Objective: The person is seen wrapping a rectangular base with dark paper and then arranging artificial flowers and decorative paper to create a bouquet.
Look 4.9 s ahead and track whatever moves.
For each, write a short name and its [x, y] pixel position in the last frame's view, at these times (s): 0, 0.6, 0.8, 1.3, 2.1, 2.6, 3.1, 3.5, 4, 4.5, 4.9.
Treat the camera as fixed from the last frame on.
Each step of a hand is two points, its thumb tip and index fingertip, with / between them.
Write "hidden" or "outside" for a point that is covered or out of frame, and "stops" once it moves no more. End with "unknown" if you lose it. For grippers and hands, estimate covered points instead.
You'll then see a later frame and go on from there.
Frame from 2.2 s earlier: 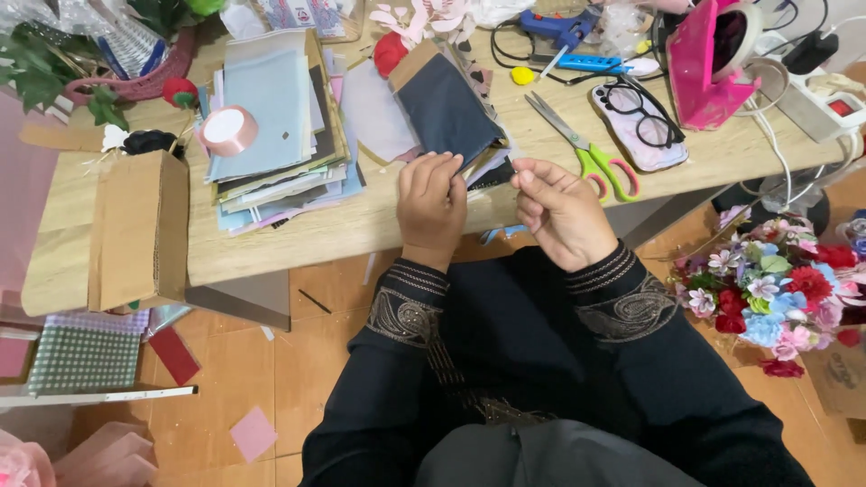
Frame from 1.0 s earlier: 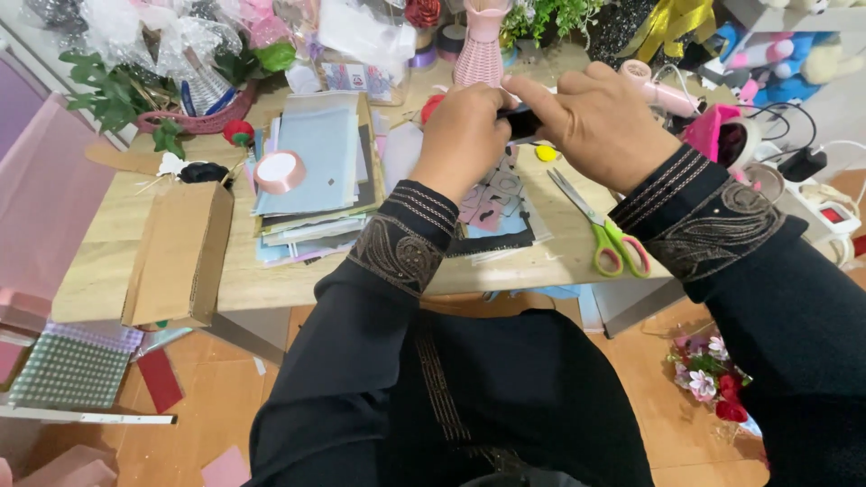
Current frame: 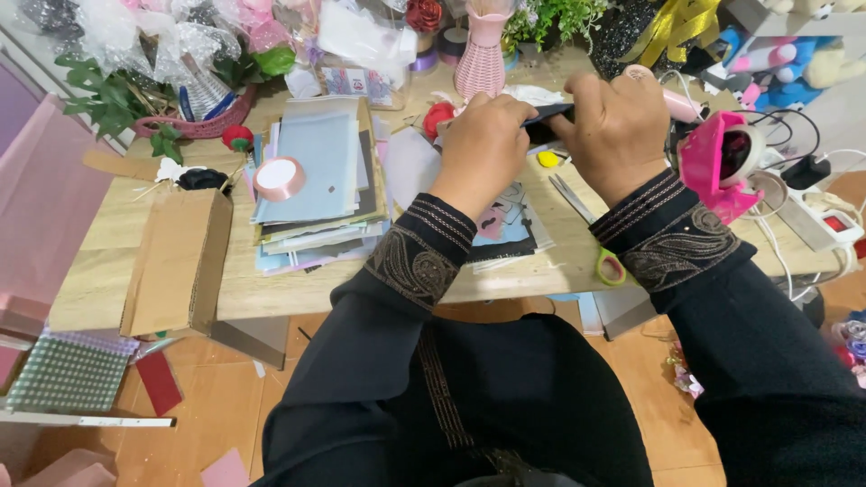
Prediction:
paper-wrapped bouquet base with artificial flowers: [539, 122] [535, 127] [524, 137] [492, 196] [517, 232] [478, 277] [549, 309] [581, 328] [588, 316] [565, 310] [562, 303]
left hand: [515, 130]/[530, 114] [517, 138]/[529, 127] [514, 159]/[525, 141] [514, 279]/[520, 268] [498, 300]/[451, 250] [545, 323]/[426, 253] [588, 376]/[494, 264] [615, 413]/[526, 274] [618, 372]/[533, 272] [595, 358]/[526, 272] [582, 349]/[525, 270]
right hand: [556, 93]/[577, 86] [554, 128]/[555, 88] [543, 162]/[547, 101] [536, 246]/[523, 222] [534, 346]/[562, 271] [524, 379]/[548, 317] [591, 333]/[607, 247] [593, 338]/[614, 256] [617, 307]/[627, 242] [700, 247]/[686, 203] [764, 182]/[761, 187]

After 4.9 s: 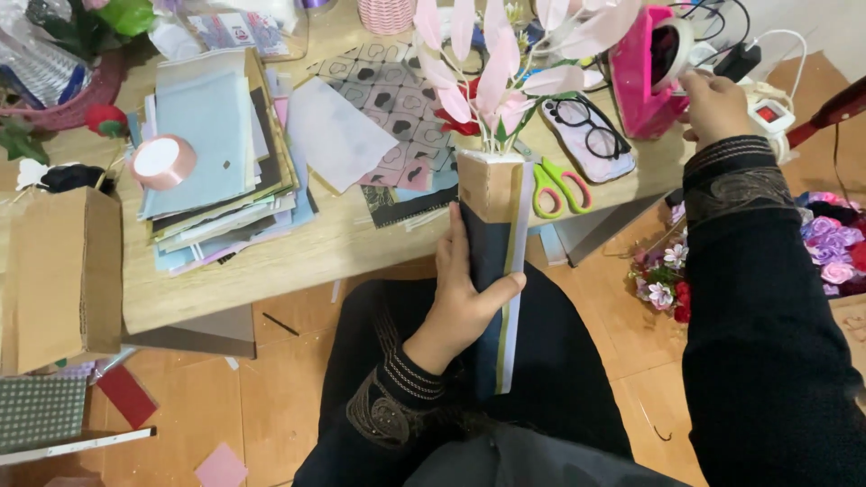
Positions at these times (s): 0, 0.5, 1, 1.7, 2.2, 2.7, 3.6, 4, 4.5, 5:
paper-wrapped bouquet base with artificial flowers: [492, 237] [505, 223] [512, 215] [445, 217] [203, 340] [88, 454] [117, 427] [122, 414] [240, 330] [464, 225]
left hand: [516, 280]/[453, 208] [525, 264]/[467, 195] [531, 256]/[475, 187] [476, 259]/[400, 194] [279, 359]/[115, 356] [181, 427]/outside [221, 399]/[47, 455] [237, 391]/[61, 436] [320, 349]/[154, 352] [431, 284]/[359, 225]
right hand: [688, 75]/[687, 82] [688, 73]/[681, 77] [687, 90]/[688, 86] [575, 133]/[579, 130] [250, 368]/[225, 362] [128, 453]/[118, 450] [124, 427]/[48, 368] [141, 427]/[89, 323] [277, 362]/[261, 242] [490, 212]/[512, 148]

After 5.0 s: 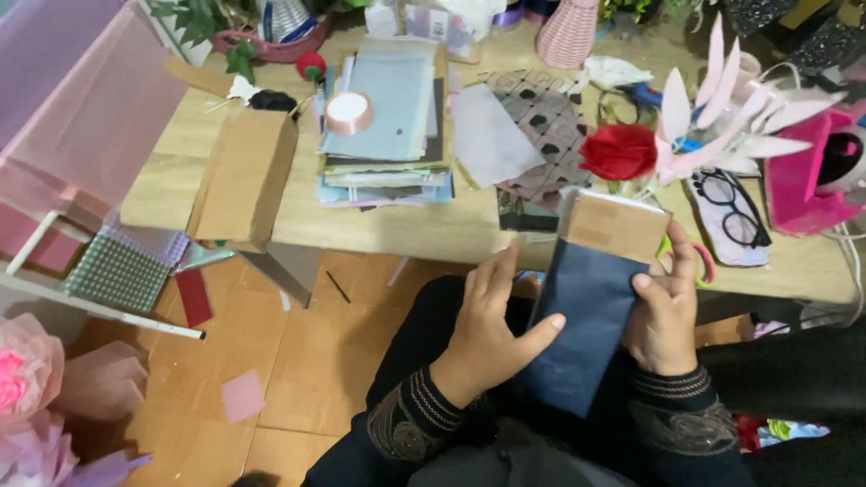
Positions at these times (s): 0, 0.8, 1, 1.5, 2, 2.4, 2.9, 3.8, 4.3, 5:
paper-wrapped bouquet base with artificial flowers: [597, 277] [575, 232] [589, 226] [701, 263] [727, 300] [732, 304] [647, 281] [486, 245] [597, 271] [596, 298]
translucent heart-patterned wrapping sheet: [544, 129] [544, 129] [544, 129] [544, 129] [579, 132] [600, 134] [592, 131] [594, 166] [642, 186] [647, 196]
left hand: [562, 322]/[512, 241] [432, 249]/[375, 192] [403, 250]/[343, 200] [560, 210]/[561, 184] [576, 193]/[581, 178] [604, 208]/[610, 194] [631, 285]/[604, 218] [462, 249]/[433, 208] [585, 257]/[554, 222] [588, 288]/[561, 247]
right hand: [634, 276]/[678, 225] [616, 236]/[652, 180] [633, 226]/[663, 179] [754, 277]/[803, 236] [777, 310]/[829, 273] [796, 305]/[800, 259] [689, 288]/[728, 243] [634, 201]/[661, 170] [641, 249]/[649, 226] [649, 262]/[649, 242]

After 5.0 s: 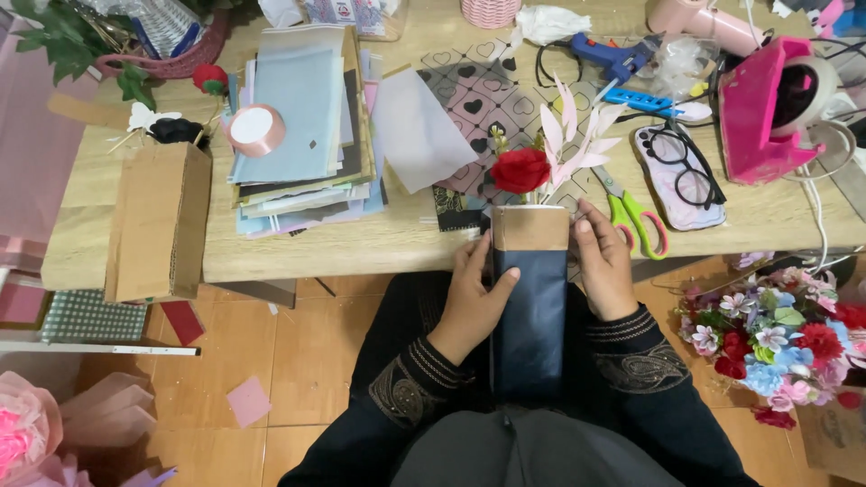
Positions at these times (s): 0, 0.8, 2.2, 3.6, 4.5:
paper-wrapped bouquet base with artificial flowers: [529, 277] [505, 233] [541, 297] [525, 320] [534, 330]
translucent heart-patterned wrapping sheet: [562, 160] [561, 190] [504, 223] [535, 237] [550, 214]
left hand: [516, 270]/[488, 228] [521, 265]/[503, 226] [506, 282]/[502, 274] [516, 334]/[478, 287] [505, 316]/[484, 277]
right hand: [582, 225]/[581, 202] [553, 247]/[563, 219] [569, 280]/[581, 252] [552, 314]/[573, 276] [557, 325]/[593, 282]

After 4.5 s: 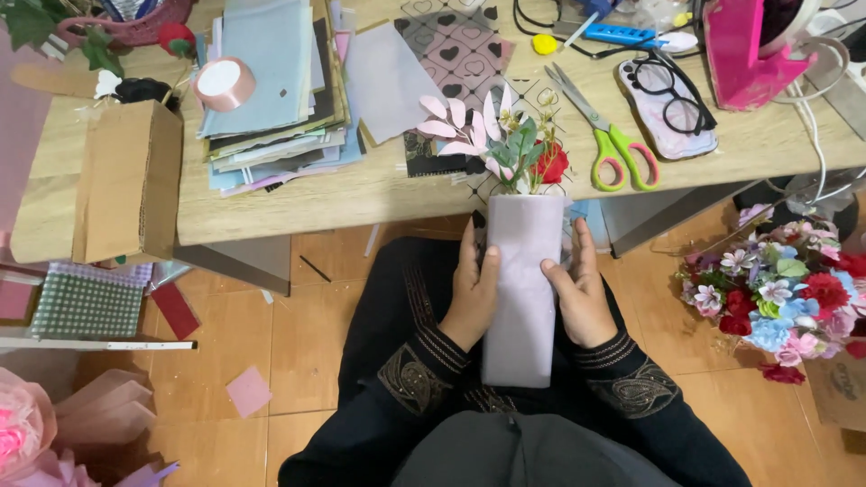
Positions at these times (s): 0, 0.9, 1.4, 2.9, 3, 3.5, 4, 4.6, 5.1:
paper-wrapped bouquet base with artificial flowers: [524, 268] [518, 267] [517, 267] [541, 243] [538, 242] [522, 243] [486, 266] [428, 273] [469, 243]
translucent heart-patterned wrapping sheet: [530, 142] [528, 136] [528, 128] [646, 85] [668, 87] [675, 100] [688, 179] [646, 241] [683, 118]
left hand: [494, 252]/[472, 219] [490, 252]/[476, 221] [489, 250]/[481, 218] [559, 288]/[496, 213] [560, 289]/[493, 210] [554, 279]/[475, 203] [494, 294]/[466, 224] [426, 296]/[440, 229] [480, 284]/[431, 200]
right hand: [546, 262]/[580, 221] [546, 251]/[556, 222] [542, 252]/[555, 218] [565, 274]/[583, 235] [566, 280]/[575, 239] [564, 296]/[560, 258] [766, 243]/[723, 212] [701, 219]/[697, 218] [756, 215]/[725, 205]

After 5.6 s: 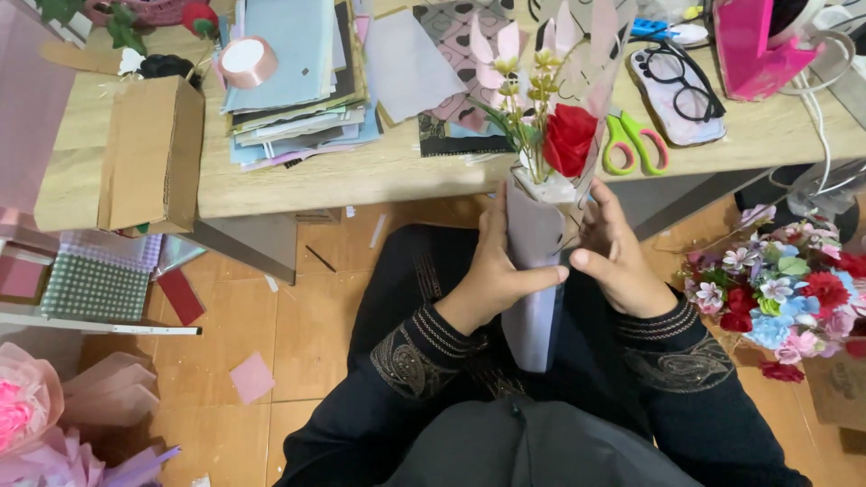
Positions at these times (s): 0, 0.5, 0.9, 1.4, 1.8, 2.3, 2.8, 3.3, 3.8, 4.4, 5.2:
paper-wrapped bouquet base with artificial flowers: [537, 243] [541, 252] [538, 251] [535, 261] [539, 254] [537, 245] [534, 238] [534, 231] [566, 221] [533, 170] [502, 152]
translucent heart-patterned wrapping sheet: [598, 74] [603, 86] [591, 84] [585, 88] [629, 82] [648, 76] [666, 57] [669, 58] [743, 59] [725, 23] outside
left hand: [569, 277]/[503, 176] [549, 244]/[508, 178] [554, 232]/[501, 147] [559, 236]/[493, 137] [574, 253]/[473, 143] [574, 263]/[463, 152] [559, 292]/[476, 190] [553, 289]/[478, 189] [575, 271]/[506, 178] [536, 205]/[499, 142] [508, 188]/[472, 128]
right hand: [567, 259]/[583, 169] [570, 255]/[584, 177] [557, 269]/[586, 183] [548, 284]/[584, 175] [564, 283]/[559, 194] [567, 272]/[559, 191] [567, 264]/[554, 187] [566, 256]/[553, 190] [599, 251]/[589, 183] [793, 89]/[808, 65] [801, 50]/[797, 57]

